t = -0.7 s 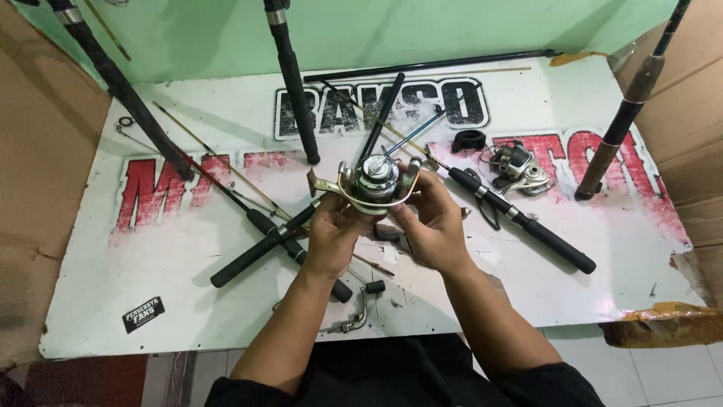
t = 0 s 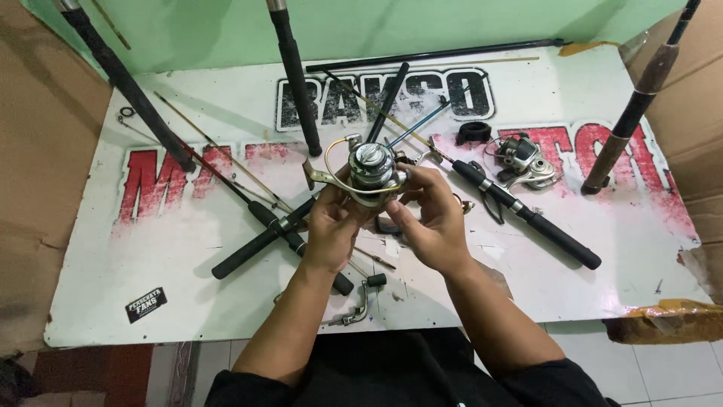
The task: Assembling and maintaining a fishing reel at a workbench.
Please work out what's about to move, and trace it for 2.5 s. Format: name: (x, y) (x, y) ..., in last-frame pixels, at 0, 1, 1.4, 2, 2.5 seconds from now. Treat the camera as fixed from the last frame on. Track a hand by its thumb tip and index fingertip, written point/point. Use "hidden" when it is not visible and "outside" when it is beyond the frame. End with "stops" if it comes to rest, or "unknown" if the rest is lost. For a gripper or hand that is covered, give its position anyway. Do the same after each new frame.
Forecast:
silver spinning reel with gold bail: (371, 174) (363, 173) (373, 180) (360, 184) (373, 201)
left hand: (371, 199)/(356, 164) (360, 199)/(352, 179) (368, 205)/(358, 174) (363, 209)/(345, 172) (352, 222)/(348, 195)
right hand: (385, 203)/(398, 162) (373, 247)/(374, 245) (371, 216)/(399, 164) (406, 208)/(407, 200) (397, 196)/(392, 172)

